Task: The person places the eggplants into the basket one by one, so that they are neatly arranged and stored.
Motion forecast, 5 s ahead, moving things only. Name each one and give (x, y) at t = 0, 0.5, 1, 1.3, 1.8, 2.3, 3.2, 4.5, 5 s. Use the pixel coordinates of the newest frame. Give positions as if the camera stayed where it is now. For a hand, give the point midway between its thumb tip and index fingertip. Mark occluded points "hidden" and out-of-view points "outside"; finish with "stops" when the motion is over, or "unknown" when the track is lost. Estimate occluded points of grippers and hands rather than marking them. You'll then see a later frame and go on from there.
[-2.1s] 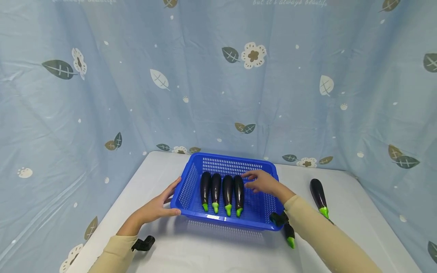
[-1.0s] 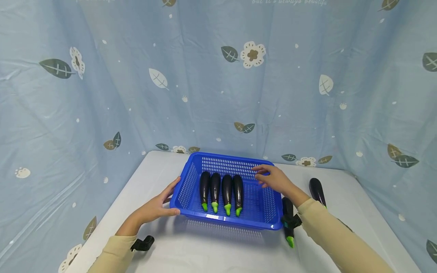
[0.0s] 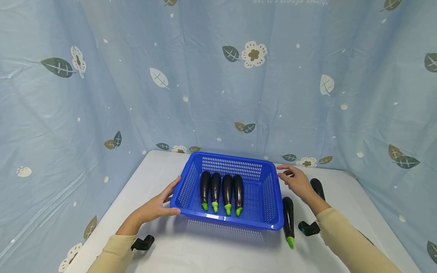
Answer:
dark purple eggplant with green stem: (319, 192) (319, 192) (319, 192) (319, 192) (319, 197) (317, 197) (313, 195) (296, 183) (291, 180)
right hand: (279, 172) (296, 177) (312, 182) (318, 186) (319, 190) (317, 191) (314, 189) (295, 178) (290, 173)

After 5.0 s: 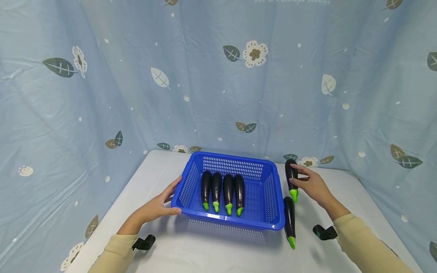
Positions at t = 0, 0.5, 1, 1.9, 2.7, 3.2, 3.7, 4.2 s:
dark purple eggplant with green stem: (292, 180) (287, 176) (275, 175) (255, 184) (252, 185) (250, 192) (247, 197) (248, 197)
right hand: (291, 173) (286, 169) (274, 168) (251, 178) (247, 180) (245, 186) stops

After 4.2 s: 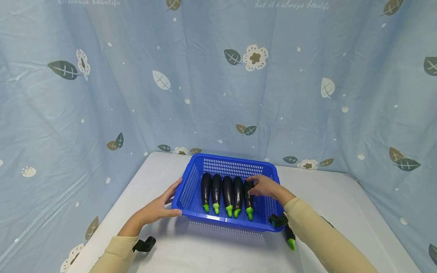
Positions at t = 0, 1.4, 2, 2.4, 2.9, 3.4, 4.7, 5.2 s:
dark purple eggplant with green stem: (290, 231) (290, 231) (290, 231) (290, 231) (290, 231) (290, 231) (289, 223) (291, 221)
right hand: (247, 189) (260, 174) (272, 174) (283, 178) (290, 192) (290, 201) (287, 207) (289, 206)

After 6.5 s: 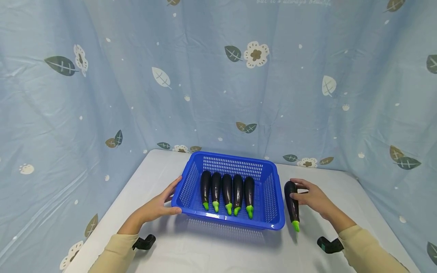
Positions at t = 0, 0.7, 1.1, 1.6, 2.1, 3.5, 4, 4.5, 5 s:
dark purple eggplant with green stem: (292, 205) (290, 195) (285, 191) (275, 187) (267, 185) (256, 191) (257, 194) (258, 196) (260, 198)
right hand: (291, 189) (289, 179) (284, 174) (274, 170) (267, 169) (254, 177) stops

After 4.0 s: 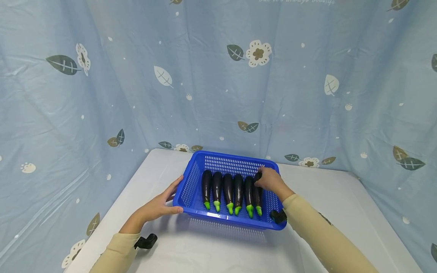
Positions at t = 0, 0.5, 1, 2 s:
right hand: (257, 179) (258, 179) (258, 177) (270, 174)

